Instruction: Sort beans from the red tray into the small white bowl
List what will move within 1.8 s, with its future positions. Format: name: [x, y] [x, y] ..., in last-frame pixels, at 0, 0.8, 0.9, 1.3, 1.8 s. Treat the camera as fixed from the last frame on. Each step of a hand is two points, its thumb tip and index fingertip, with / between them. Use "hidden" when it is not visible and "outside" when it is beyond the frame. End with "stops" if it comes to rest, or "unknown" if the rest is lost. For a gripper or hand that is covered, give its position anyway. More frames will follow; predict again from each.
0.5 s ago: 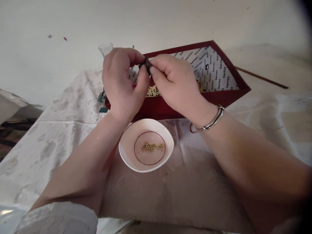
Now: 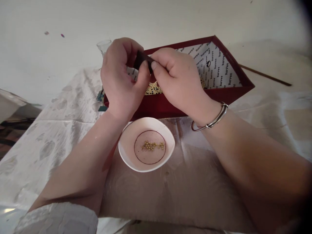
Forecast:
small dark flat piece: [143, 62] [140, 57] [139, 59] [140, 66] [143, 71]
left hand: [142, 68]/[141, 55] [141, 63]/[140, 65] [140, 63]/[141, 65] [140, 68]/[142, 70] [143, 74]/[146, 75]

